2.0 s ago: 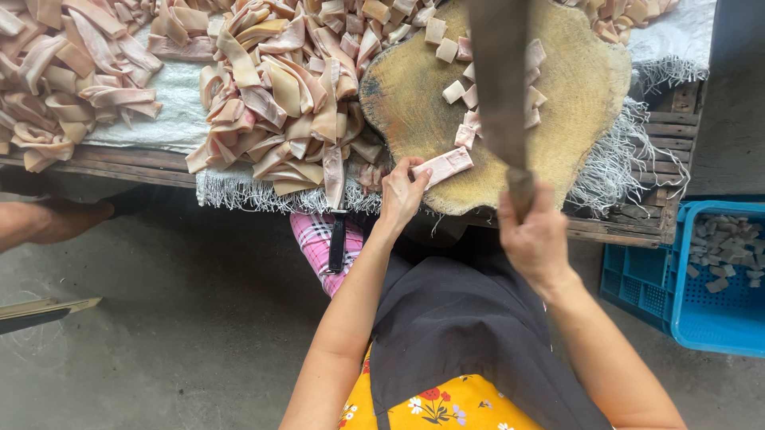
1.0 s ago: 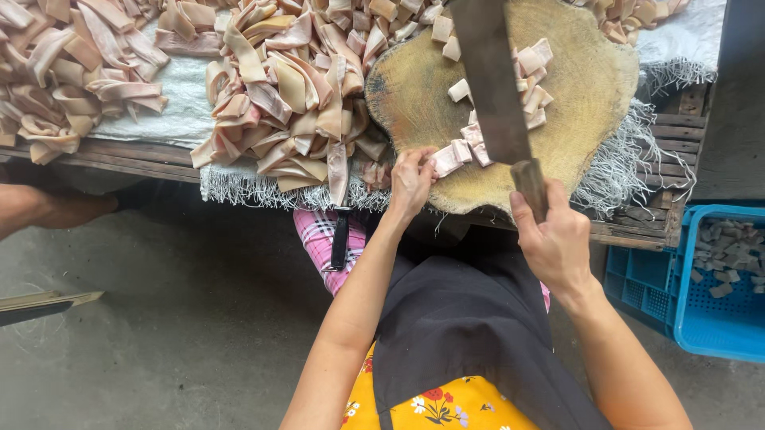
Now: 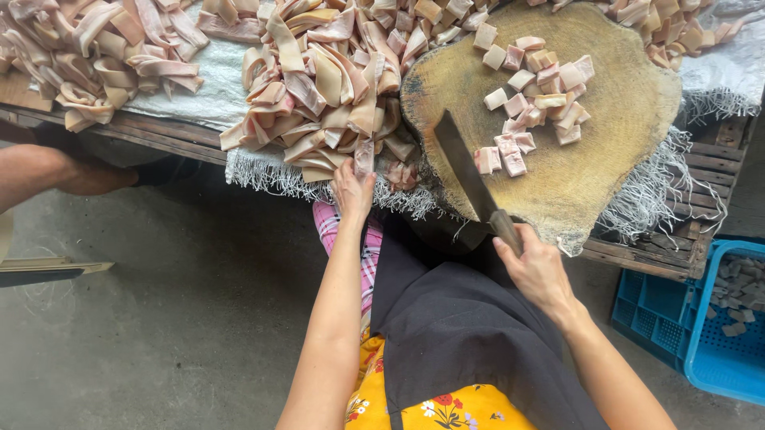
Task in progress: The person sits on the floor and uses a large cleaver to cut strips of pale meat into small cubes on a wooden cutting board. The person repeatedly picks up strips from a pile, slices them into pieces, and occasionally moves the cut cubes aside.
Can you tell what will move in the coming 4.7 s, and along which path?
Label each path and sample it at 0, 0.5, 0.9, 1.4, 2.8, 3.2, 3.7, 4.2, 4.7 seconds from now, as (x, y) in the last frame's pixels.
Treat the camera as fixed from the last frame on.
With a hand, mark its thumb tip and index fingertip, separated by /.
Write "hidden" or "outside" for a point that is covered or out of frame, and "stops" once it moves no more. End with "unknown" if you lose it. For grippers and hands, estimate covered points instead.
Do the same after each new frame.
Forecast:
large cleaver with wooden handle: (471, 177) (545, 160) (551, 157) (555, 157) (556, 154) (563, 156) (559, 154) (563, 107) (481, 105)
meat strip with red blotches: (363, 159) (399, 148) (445, 107) (419, 100) (494, 132) (536, 144) (522, 149) stops
flat pale meat strip: hidden hidden hidden hidden (479, 153) (496, 185) (489, 151) (471, 144) (461, 140)
heap of meat cubes: (540, 93) (563, 88) (610, 89) stops
left hand: (374, 176)/(348, 159) (403, 157)/(404, 154) (418, 86)/(421, 78) (391, 113)/(387, 98) (462, 113)/(469, 104) (552, 120)/(562, 116) (508, 218)/(515, 186) (456, 157)/(459, 141) (442, 142)/(443, 133)
right hand: (496, 239)/(511, 225) (551, 225)/(570, 224) (554, 226)/(573, 225) (554, 227)/(572, 233) (555, 223)/(573, 228) (558, 222)/(574, 223) (558, 222)/(569, 231) (562, 201)/(576, 195) (494, 172)/(518, 158)

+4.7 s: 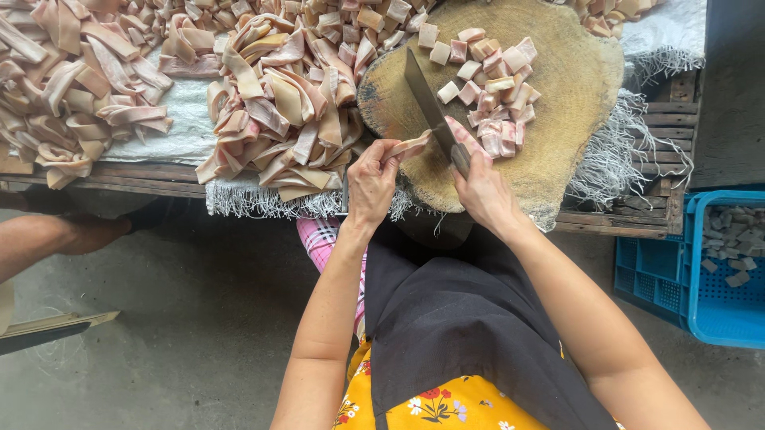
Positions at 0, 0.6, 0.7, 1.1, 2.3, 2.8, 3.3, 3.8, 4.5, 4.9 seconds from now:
large cleaver with wooden handle: (432, 110) (465, 97) (497, 107) (546, 142) (486, 158) (479, 163) (474, 163) (491, 124) (506, 129) (470, 171)
meat strip with red blotches: (465, 140) (465, 140) (465, 140) (462, 142) (454, 185) (461, 185) stops
flat pale meat strip: (409, 148) (374, 88) (380, 103) stops
left hand: (395, 152)/(395, 143) (364, 114)/(357, 107) (380, 134)/(363, 121) (480, 176)/(485, 150) (428, 188)/(424, 184) (436, 184)/(434, 182) (441, 181)/(439, 178) (445, 179)/(443, 177) (460, 188)/(456, 167) (457, 189)/(450, 169)
right hand: (455, 172)/(477, 155) (488, 166)/(501, 158) (517, 185)/(533, 168) (541, 215)/(557, 212) (511, 221)/(527, 210) (499, 229)/(518, 219) (494, 228)/(512, 219) (505, 224)/(526, 203) (525, 216)/(539, 202) (496, 236)/(515, 224)

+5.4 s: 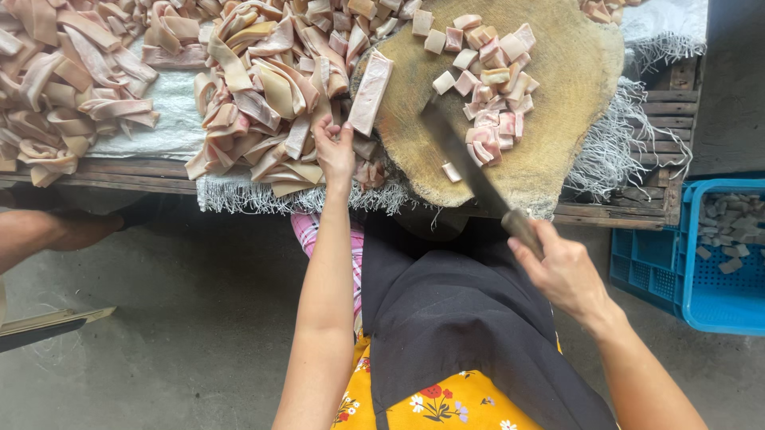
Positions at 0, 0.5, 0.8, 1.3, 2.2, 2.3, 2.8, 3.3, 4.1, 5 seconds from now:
large cleaver with wooden handle: (469, 167) (517, 153) (512, 152) (494, 104) (484, 120) (516, 92) (481, 116) (457, 149) (506, 148) (502, 142)
flat pale meat strip: (369, 93) (383, 93) (452, 142) (440, 171) (439, 175) (444, 170) (445, 169) (437, 173) hidden hidden
heap of meat cubes: (495, 84) (507, 73) (496, 85) (496, 85) (496, 85) (496, 85) (496, 85) (496, 85) (477, 79) (504, 88)
left hand: (350, 125)/(332, 117) (381, 108)/(377, 108) (423, 152)/(422, 147) (413, 178)/(408, 173) (426, 175)/(422, 172) (430, 173)/(427, 171) (433, 165)/(434, 161) (442, 175)/(433, 160) (335, 122)/(319, 101) (406, 169)/(399, 163)
right hand: (514, 245)/(524, 223) (538, 223)/(554, 217) (533, 219)/(549, 213) (507, 203)/(521, 190) (511, 202)/(528, 186) (533, 199)/(548, 185) (510, 204)/(525, 194) (491, 218)/(500, 216) (528, 217)/(548, 206) (521, 212)/(538, 205)

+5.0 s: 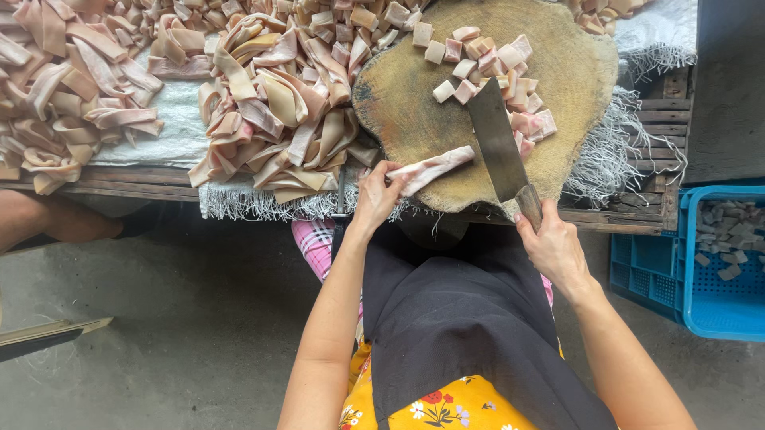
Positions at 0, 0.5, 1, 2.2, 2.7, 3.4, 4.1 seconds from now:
large cleaver with wooden handle: (500, 148) (459, 124) (497, 90) (459, 118) (481, 104) (485, 151) (466, 141)
long pale pink meat strip: (430, 170) (427, 173) (436, 175) (439, 175) (437, 171) (439, 162) (441, 158)
left hand: (406, 175)/(400, 169) (397, 179)/(397, 170) (417, 179)/(414, 173) (426, 174)/(418, 167) (418, 169)/(416, 151) (425, 159)/(424, 156) (427, 160)/(429, 145)
right hand: (519, 216)/(536, 209) (483, 202)/(502, 188) (509, 192)/(526, 183) (484, 211)/(498, 199) (507, 196)/(523, 184) (507, 219)/(521, 209) (491, 213)/(503, 207)

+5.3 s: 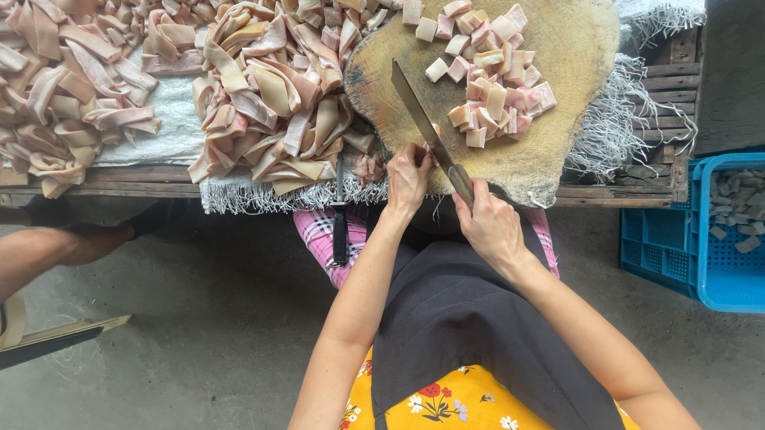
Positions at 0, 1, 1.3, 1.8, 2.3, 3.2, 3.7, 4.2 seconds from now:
large cleaver with wooden handle: (427, 128) (427, 137) (414, 101) (457, 97) (502, 130) (443, 145) (508, 84) (521, 123)
long pale pink meat strip: (426, 153) (428, 142) (428, 142) (428, 140) (428, 140) (428, 140) (442, 159) (463, 154)
left hand: (428, 156)/(423, 155) (430, 161)/(425, 160) (418, 163)/(414, 169) (356, 184)/(362, 167) (424, 117)/(427, 97) (426, 160)/(419, 150) (444, 172)/(429, 152) (451, 162)/(444, 156)
right hand: (456, 196)/(472, 183) (452, 206)/(472, 198) (440, 167)/(461, 159) (490, 187)/(500, 171) (517, 210)/(534, 196) (478, 208)/(497, 196) (521, 176)/(528, 170) (532, 211)/(544, 198)

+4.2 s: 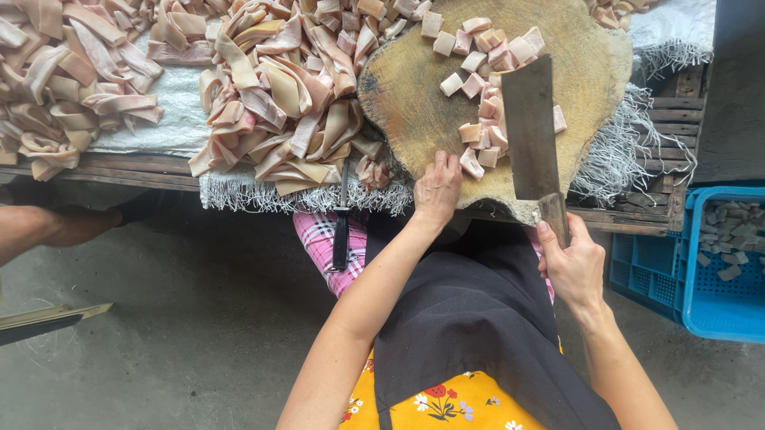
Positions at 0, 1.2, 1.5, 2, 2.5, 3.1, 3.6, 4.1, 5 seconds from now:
large cleaver with wooden handle: (533, 137) (505, 136) (504, 135) (502, 137) (504, 134) (505, 133) (499, 130) (489, 89) (459, 130)
handful of meat strips: (337, 90) (326, 65) (310, 111) (319, 88) (301, 83) (303, 99) stops
long narrow meat strip: hidden hidden hidden hidden hidden (264, 124) (445, 162) (440, 165) (439, 165)
left hand: (459, 170)/(452, 164) (325, 75)/(327, 60) (299, 164)/(310, 139) (347, 84)/(345, 55) (296, 65)/(303, 53) (282, 109)/(270, 106) (442, 154)/(428, 167) (421, 168)/(414, 166) (428, 164)/(424, 161)
right hand: (539, 224)/(550, 212) (524, 205)/(545, 198) (525, 204)/(545, 197) (523, 205)/(545, 198) (524, 204)/(546, 197) (524, 202)/(545, 193) (521, 199)/(542, 191) (508, 187)/(525, 172) (489, 195)/(506, 188)

